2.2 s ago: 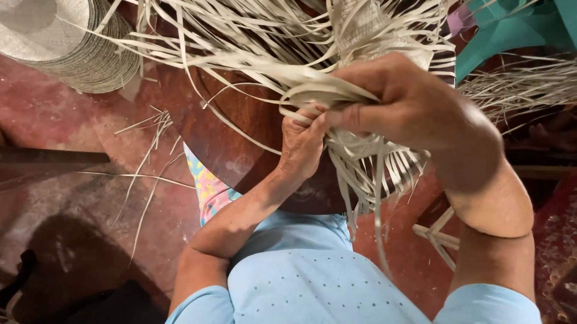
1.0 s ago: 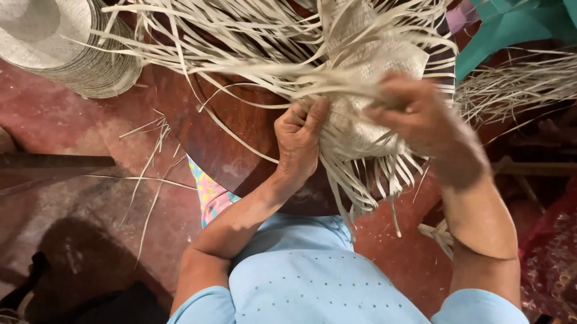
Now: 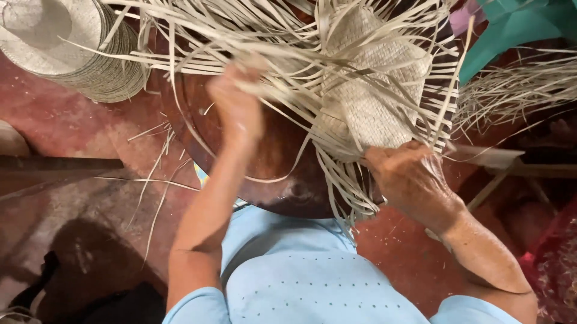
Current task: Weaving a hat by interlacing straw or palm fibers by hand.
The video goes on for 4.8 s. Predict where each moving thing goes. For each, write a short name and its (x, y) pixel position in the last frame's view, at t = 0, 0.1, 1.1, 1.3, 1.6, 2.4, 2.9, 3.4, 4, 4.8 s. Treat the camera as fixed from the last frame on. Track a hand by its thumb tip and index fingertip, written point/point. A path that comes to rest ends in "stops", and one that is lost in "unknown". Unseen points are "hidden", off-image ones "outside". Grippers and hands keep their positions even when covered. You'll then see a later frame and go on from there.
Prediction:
partly woven straw hat: (371, 83) (371, 82) (374, 67) (373, 67) (374, 66) (368, 73) (368, 76) (365, 75) (365, 74) (364, 71)
left hand: (254, 62)/(264, 61) (210, 47)/(217, 42) (328, 103)/(319, 99) (328, 107)/(316, 99) (327, 109)/(309, 96) (291, 139)/(292, 143) (303, 132)/(280, 127) (308, 136)/(309, 137) (311, 140)/(310, 137) (307, 132)/(307, 128)
right hand: (386, 141)/(404, 135) (373, 155)/(388, 175) (323, 106)/(317, 105) (320, 111)/(318, 105) (319, 105)/(309, 104) (325, 135)/(354, 157) (330, 144)/(332, 157) (324, 142)/(322, 159) (309, 128)/(316, 131) (293, 113)/(293, 125)

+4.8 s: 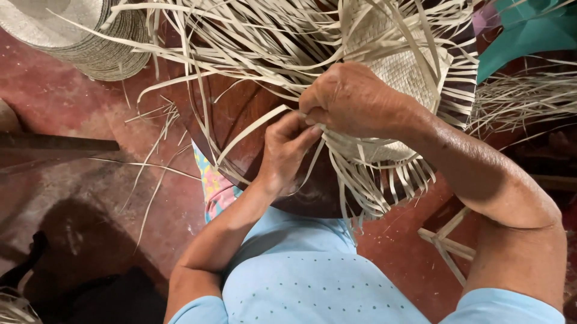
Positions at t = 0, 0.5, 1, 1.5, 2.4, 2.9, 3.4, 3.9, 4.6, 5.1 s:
left hand: (325, 130)/(325, 125) (323, 130)/(326, 127) (326, 131)/(330, 127) (332, 130)/(337, 125) (335, 130)/(338, 121) (338, 132)/(337, 134) (329, 126)/(331, 132) (335, 125)/(340, 127) (340, 123)/(343, 120) (339, 125)/(342, 128)
right hand: (311, 109)/(310, 121) (304, 113)/(321, 129) (333, 144)/(330, 148) (362, 127)/(368, 133) (347, 137)/(355, 145) (332, 120)/(321, 136) (325, 113)/(336, 124) (338, 146)/(346, 153) (359, 130)/(372, 143) (361, 149)/(369, 165)

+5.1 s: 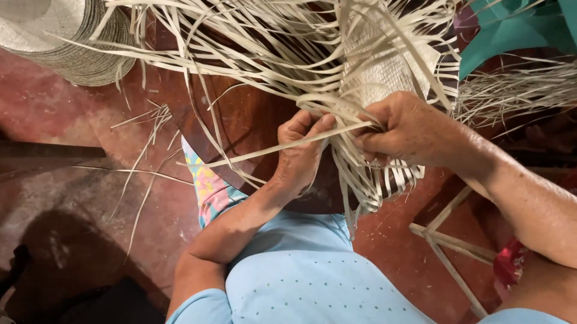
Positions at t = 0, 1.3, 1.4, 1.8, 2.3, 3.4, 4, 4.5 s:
partly woven straw hat: (383, 72) (378, 63) (380, 69) (383, 66) (381, 71) (380, 59) (379, 67) (375, 59)
left hand: (332, 119)/(335, 122) (321, 115)/(328, 118) (322, 114)/(326, 118) (330, 120)/(335, 119) (333, 125)/(337, 121) (331, 118)/(338, 114) (327, 115)/(335, 118) (325, 116)/(335, 117)
right hand: (355, 142)/(363, 157) (332, 113)/(348, 127) (335, 126)/(350, 136) (352, 125)/(363, 120) (359, 137)/(364, 141) (344, 108)/(351, 107) (369, 101)/(365, 79) (359, 92)/(347, 71)

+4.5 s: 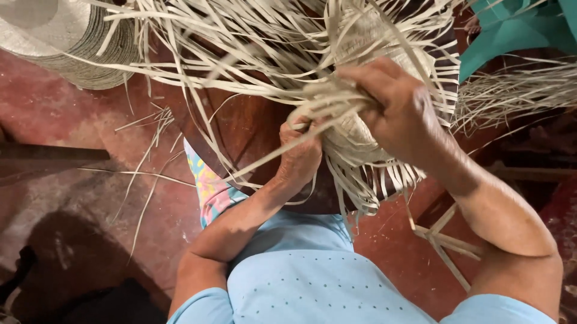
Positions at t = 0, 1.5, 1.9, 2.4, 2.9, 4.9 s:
partly woven straw hat: (374, 59) (384, 77) (380, 84) (381, 85) (374, 89) (401, 49)
left hand: (325, 116)/(335, 116) (336, 119)/(327, 125) (302, 96)/(306, 94) (212, 64)/(208, 58) (290, 146)/(283, 130) (381, 139)/(394, 140)
right hand: (358, 92)/(346, 71) (339, 145)/(356, 136) (371, 156)/(385, 169) (353, 170)/(372, 158) (358, 187)/(358, 165) (430, 125)/(414, 87)

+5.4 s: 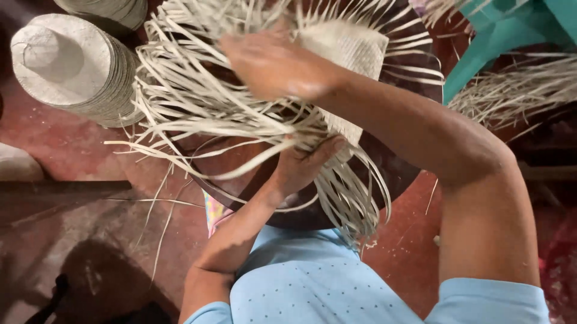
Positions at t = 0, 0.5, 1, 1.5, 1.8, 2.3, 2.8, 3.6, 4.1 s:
partly woven straw hat: (338, 67) (308, 82) (336, 79) (334, 46) (344, 64) (389, 51) (335, 73) (358, 84) (344, 95)
left hand: (339, 143)/(343, 141) (299, 137)/(299, 128) (287, 110)/(288, 117) (238, 172)/(241, 173) (208, 146)/(269, 147) outside/(232, 10) (225, 96)/(238, 93) (313, 126)/(315, 130) (294, 137)/(298, 124)
right hand: (265, 66)/(214, 27) outside outside outside outside (514, 6)/(497, 5) outside (324, 171)/(337, 181) (317, 181)/(323, 187)

